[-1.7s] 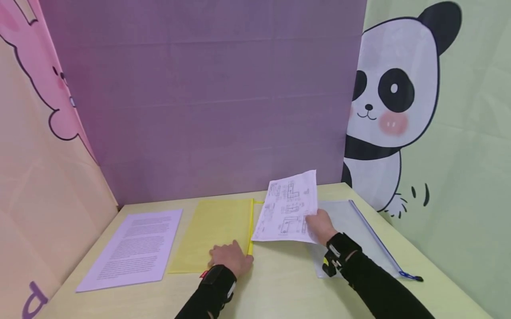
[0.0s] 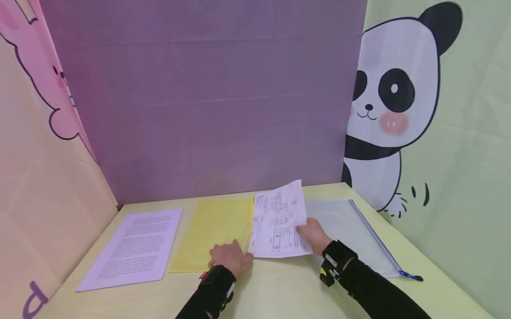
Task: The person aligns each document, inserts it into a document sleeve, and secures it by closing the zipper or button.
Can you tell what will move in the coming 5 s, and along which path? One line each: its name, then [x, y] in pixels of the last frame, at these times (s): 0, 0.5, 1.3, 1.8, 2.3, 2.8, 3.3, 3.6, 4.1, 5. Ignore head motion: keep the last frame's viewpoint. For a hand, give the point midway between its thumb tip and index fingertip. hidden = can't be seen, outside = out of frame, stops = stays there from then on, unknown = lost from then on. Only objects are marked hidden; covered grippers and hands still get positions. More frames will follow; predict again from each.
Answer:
white sheet with technical drawings: [279, 221] [280, 225] [280, 226] [280, 226] [278, 226] [274, 230] [270, 230] stops
right hand: [298, 224] [298, 228] [298, 231] [299, 229] [296, 228] [292, 232] [288, 231] [290, 235] [297, 241] [295, 238]

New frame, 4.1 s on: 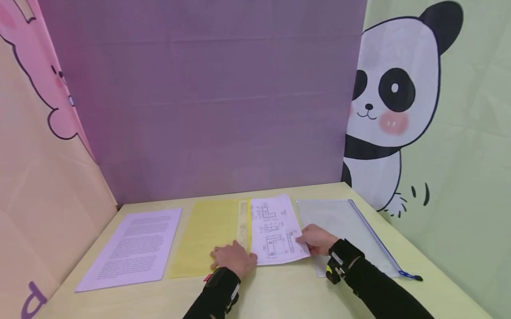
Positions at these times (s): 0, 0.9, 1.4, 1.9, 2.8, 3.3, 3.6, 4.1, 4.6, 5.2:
white sheet with technical drawings: [271, 230] [268, 228] [261, 229] [254, 230] [252, 230] [253, 230] [252, 230] [249, 230] [243, 231] [242, 231]
right hand: [297, 240] [295, 238] [288, 240] [282, 242] [285, 246] [284, 247] [283, 247] [280, 248] [274, 249] [272, 248]

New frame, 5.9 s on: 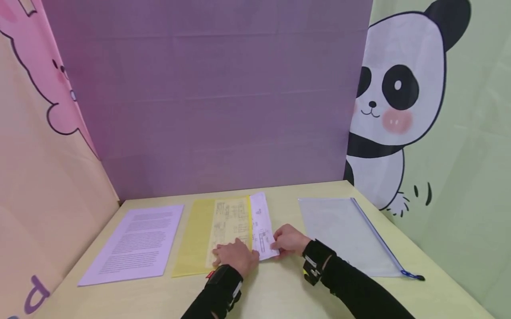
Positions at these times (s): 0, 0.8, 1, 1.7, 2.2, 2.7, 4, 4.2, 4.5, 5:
white sheet with technical drawings: [242, 228] [236, 229] [235, 229] [233, 229] [236, 230] [235, 230] stops
yellow zippered document sleeve: [216, 234] [216, 234] [215, 234] [218, 233] [220, 233] [221, 234] [224, 233] stops
left hand: [247, 248] [247, 249] [247, 250] [248, 251] [250, 249] [251, 251] [237, 245] [231, 243] stops

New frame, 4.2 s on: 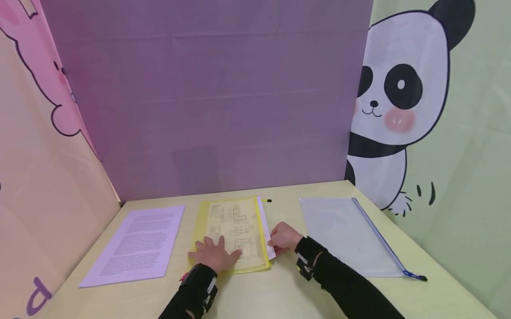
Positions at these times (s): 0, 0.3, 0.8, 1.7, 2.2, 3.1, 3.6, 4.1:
white sheet with technical drawings: [236, 230] [236, 231] [233, 232] [230, 232] [231, 233] [239, 248] stops
yellow zippered document sleeve: [229, 234] [228, 234] [229, 234] [228, 234] [230, 235] [238, 249] stops
left hand: [233, 244] [232, 245] [232, 244] [235, 243] [241, 246] [239, 258] stops
right hand: [270, 245] [269, 245] [266, 245] [267, 245] [267, 256] [259, 294] [266, 251] [302, 228]

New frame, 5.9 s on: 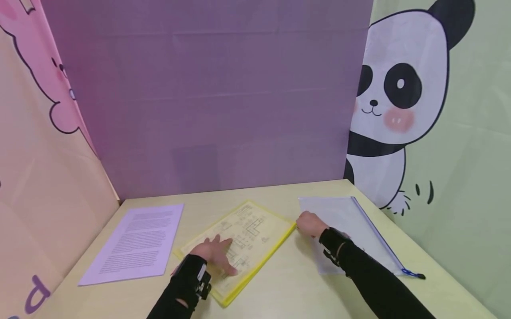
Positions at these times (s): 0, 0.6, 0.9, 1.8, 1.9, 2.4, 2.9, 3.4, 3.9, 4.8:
right hand: [301, 226] [298, 230] [294, 232] [290, 238] [290, 238] [288, 241] [286, 242] [286, 243] [282, 246] [281, 248]

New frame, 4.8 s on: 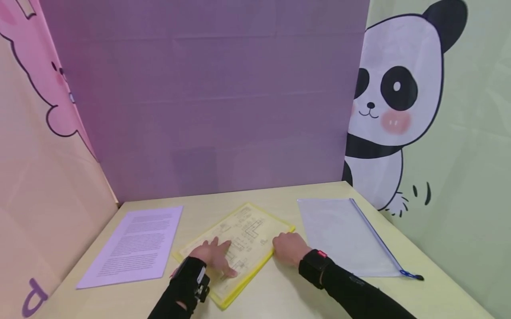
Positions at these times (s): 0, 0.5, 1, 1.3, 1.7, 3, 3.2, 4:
right hand: [280, 250] [277, 253] [275, 255] [275, 255] [271, 260] [270, 259] [269, 260] [265, 265]

